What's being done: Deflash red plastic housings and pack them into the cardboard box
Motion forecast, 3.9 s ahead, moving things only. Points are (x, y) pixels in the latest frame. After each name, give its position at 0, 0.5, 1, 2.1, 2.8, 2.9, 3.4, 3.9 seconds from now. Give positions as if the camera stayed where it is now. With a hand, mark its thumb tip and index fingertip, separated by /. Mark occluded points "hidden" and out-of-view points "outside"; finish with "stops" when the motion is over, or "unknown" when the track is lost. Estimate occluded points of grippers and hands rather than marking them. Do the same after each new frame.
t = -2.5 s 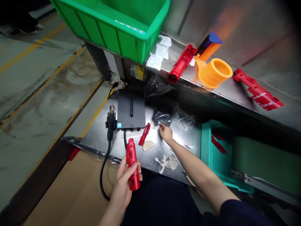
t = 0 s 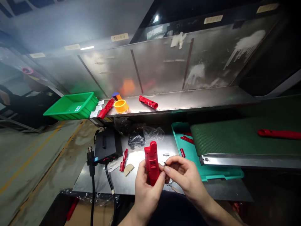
red plastic housing: (152, 163) (149, 167) (144, 167) (134, 157) (131, 156) (132, 156) (135, 156) (138, 154)
small black clip: (166, 164) (151, 184) hidden (145, 169) (142, 168) (143, 168) (146, 167) (149, 164)
left hand: (167, 172)/(156, 163) (141, 160)/(151, 153) (135, 162)/(145, 152) (133, 164)/(133, 150) (132, 165)/(130, 151) (133, 165)/(131, 151) (137, 163)/(133, 150) (144, 163)/(137, 148)
right hand: (165, 167)/(167, 165) (158, 187)/(149, 189) (149, 185)/(143, 189) (144, 171)/(143, 164) (142, 170)/(140, 165) (142, 170)/(141, 166) (144, 169)/(143, 165) (149, 168)/(148, 156)

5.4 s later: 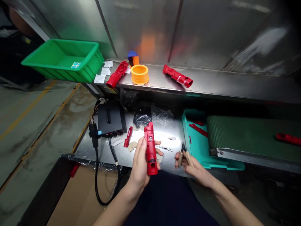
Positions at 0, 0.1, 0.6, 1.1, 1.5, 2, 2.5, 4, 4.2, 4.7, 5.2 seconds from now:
red plastic housing: (150, 149) (155, 151) (167, 156) (163, 160) (159, 159) (158, 158) (155, 159) (155, 162) (161, 173) (165, 185) (166, 188)
small black clip: (152, 161) (157, 163) (170, 170) (167, 176) (161, 173) (162, 172) (158, 172) (155, 177) (158, 185) (165, 190) (165, 190)
cutting pliers with beige handles: (184, 156) (187, 161) (177, 166) (173, 169) (169, 167) (166, 166) (163, 166) (169, 171) (178, 173) (177, 179) (176, 177)
left hand: (146, 139)/(154, 138) (151, 140)/(159, 139) (164, 146)/(171, 145) (160, 150)/(166, 148) (156, 149)/(162, 146) (157, 148)/(162, 149) (154, 149)/(159, 152) (150, 149)/(162, 148) (162, 151)/(173, 157) (168, 153)/(182, 168) (173, 154)/(186, 173)
right hand: (183, 167)/(175, 158) (187, 168)/(177, 159) (190, 163)/(186, 161) (177, 167)/(182, 162) (175, 168)/(178, 161) (177, 165)/(174, 158) (173, 162)/(172, 161) (176, 165)/(177, 159) (175, 167)/(174, 154) (176, 180)/(178, 162) (175, 169)/(177, 161)

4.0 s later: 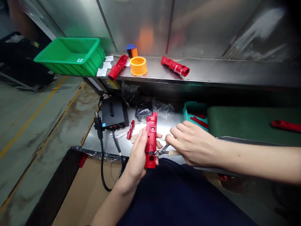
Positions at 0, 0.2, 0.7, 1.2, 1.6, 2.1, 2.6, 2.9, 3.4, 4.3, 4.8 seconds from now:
red plastic housing: (151, 141) (156, 150) (160, 160) (161, 162) (161, 162) (160, 163) (158, 160) (158, 160) (157, 160) (159, 160) (140, 142)
small black clip: (150, 153) (153, 159) (159, 163) (160, 163) (160, 164) (160, 164) (157, 162) (158, 161) (158, 161) (159, 162) hidden
cutting pliers with beige handles: (166, 151) (171, 148) (172, 154) (171, 154) (170, 154) (171, 154) (170, 153) (170, 153) (169, 154) (168, 154) (178, 143)
left hand: (146, 129)/(158, 130) (157, 129)/(168, 137) (163, 131)/(176, 147) (166, 132)/(179, 150) (166, 134)/(178, 152) (165, 134)/(175, 155) (163, 133)/(176, 150) (164, 132)/(175, 150) (164, 132)/(174, 152) (166, 133)/(176, 149) (144, 137)/(147, 135)
right hand: (171, 146)/(173, 141) (169, 143)/(169, 134) (169, 154)/(172, 141) (170, 147)/(172, 141) (173, 142)/(173, 141) (171, 142)/(173, 141) (168, 150)/(173, 142) (170, 145)/(174, 143) (170, 144)/(174, 144) (172, 142)/(172, 141) (177, 144)/(177, 143)

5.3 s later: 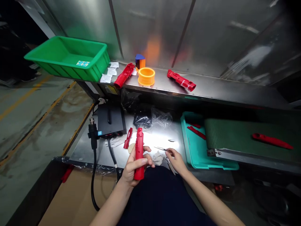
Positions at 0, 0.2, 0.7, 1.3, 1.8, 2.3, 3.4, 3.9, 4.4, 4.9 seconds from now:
red plastic housing: (139, 154) (142, 154) (139, 150) (148, 153) (178, 168) (197, 170) (209, 209) (213, 217) (163, 181) (136, 161)
small white folded pad: (172, 140) (172, 140) (172, 140) (172, 141) (184, 155) (203, 160) (221, 195) (228, 187) (199, 165) (174, 142)
left hand: (148, 160)/(147, 148) (149, 165)/(152, 146) (152, 153)/(148, 143) (160, 151)/(156, 145) (196, 166)/(184, 162) (216, 182)/(205, 172) (209, 207)/(212, 199) (212, 209)/(212, 201) unknown
right hand: (165, 151)/(164, 150) (157, 143)/(150, 137) (143, 142)/(141, 135) (168, 135)/(169, 134) (200, 154)/(198, 149) (223, 159)/(224, 161) (238, 203)/(235, 196) (241, 188)/(239, 192) (205, 159)/(200, 164) (172, 142)/(174, 139)

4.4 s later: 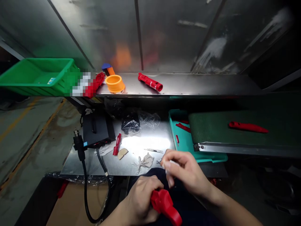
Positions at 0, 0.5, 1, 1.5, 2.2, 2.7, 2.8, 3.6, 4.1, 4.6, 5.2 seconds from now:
red plastic housing: (132, 186) (111, 168) (106, 160) (134, 161) (156, 170) (110, 173) (101, 174) (132, 167) (155, 172) (158, 173) (157, 174)
cutting pliers with beige handles: (161, 163) (161, 163) (165, 163) (163, 156) (162, 158) (162, 158) (162, 158) hidden hidden hidden hidden
small white folded pad: (170, 164) (163, 142) (165, 134) (165, 134) (165, 134) (165, 134) (165, 134) (165, 134) (165, 134) hidden hidden
slim utility knife: (155, 151) (155, 151) (155, 151) (155, 151) (155, 151) (151, 149) (150, 143) (186, 172) (211, 181) (215, 184) (215, 184)
right hand: (162, 159)/(161, 165) (159, 143)/(161, 139) (162, 167)/(165, 166) (158, 161)/(159, 157) (171, 167)/(170, 167) (145, 146)/(147, 143) (145, 143)/(147, 140) (153, 168)/(147, 161) (172, 175)/(169, 170) (176, 176)/(174, 172) (175, 177)/(173, 172)

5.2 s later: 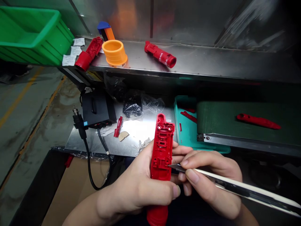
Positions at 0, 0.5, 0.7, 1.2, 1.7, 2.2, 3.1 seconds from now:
left hand: (182, 199)/(179, 149) (181, 197)/(180, 152) (180, 197)/(178, 151) (179, 194)/(177, 149) (178, 198)/(177, 151) (179, 197)/(177, 151) (176, 196)/(179, 149)
right hand: (185, 174)/(185, 171) (182, 173)/(182, 170) (182, 173)/(181, 171) (180, 171)/(180, 172) (183, 174)/(184, 173) (180, 172)/(181, 171) (181, 172)/(178, 170)

